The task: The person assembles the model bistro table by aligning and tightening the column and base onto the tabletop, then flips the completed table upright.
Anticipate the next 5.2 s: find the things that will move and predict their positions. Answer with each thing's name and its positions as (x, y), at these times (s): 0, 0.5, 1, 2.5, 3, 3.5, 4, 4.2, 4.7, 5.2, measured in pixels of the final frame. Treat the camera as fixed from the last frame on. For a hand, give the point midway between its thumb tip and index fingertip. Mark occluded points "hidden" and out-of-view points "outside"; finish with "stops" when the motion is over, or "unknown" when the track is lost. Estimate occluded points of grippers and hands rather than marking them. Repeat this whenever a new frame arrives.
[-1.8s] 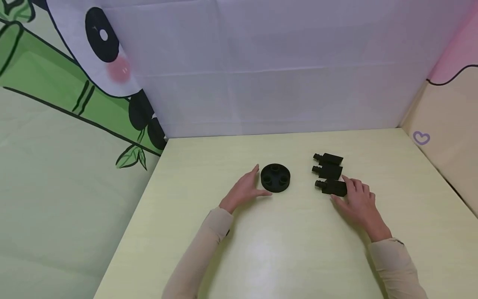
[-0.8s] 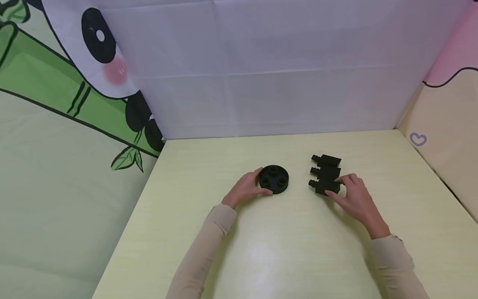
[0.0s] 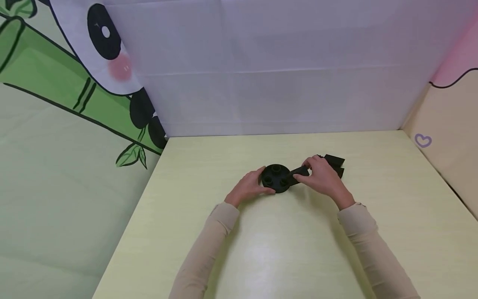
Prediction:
black square leg with threaded tip: (298, 175) (294, 171) (288, 164) (291, 167) (292, 169) (292, 170) (293, 171) (293, 171) (292, 172) (290, 176)
right hand: (293, 172) (287, 169) (280, 162) (283, 164) (285, 164) (286, 168) (287, 171) (287, 171) (286, 172) (282, 175)

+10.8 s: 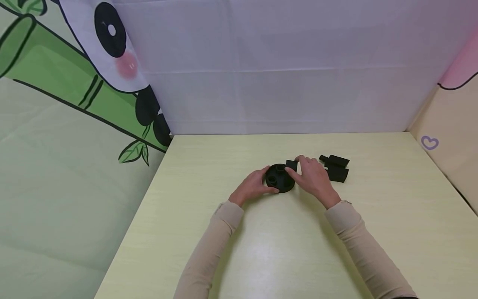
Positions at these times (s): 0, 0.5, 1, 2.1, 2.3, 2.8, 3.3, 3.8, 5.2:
right hand: (284, 165) (282, 171) (283, 174) (288, 175) (286, 172) (286, 175) (285, 176) (286, 177) (336, 183)

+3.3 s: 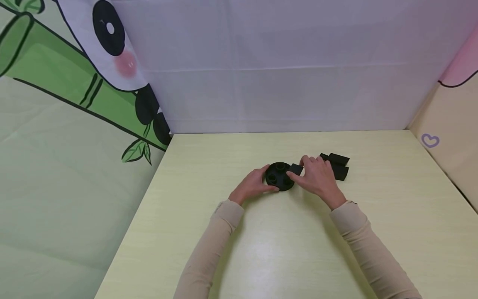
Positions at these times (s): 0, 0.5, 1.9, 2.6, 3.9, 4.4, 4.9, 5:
black square leg with threaded tip: (339, 172) (339, 172) (335, 171) (314, 155) (285, 154) stops
right hand: (288, 171) (289, 171) (337, 176) (311, 152) (277, 150) (278, 148) (281, 152) (281, 153)

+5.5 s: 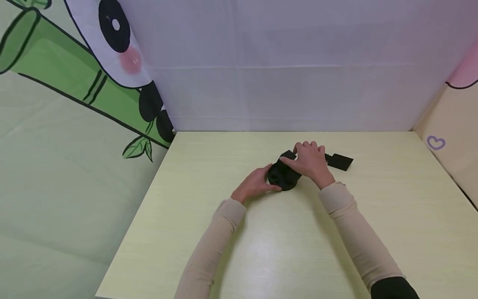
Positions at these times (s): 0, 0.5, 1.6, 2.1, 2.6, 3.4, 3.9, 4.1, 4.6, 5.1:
right hand: (283, 157) (279, 157) (275, 162) (271, 159) (270, 157) (271, 155) stops

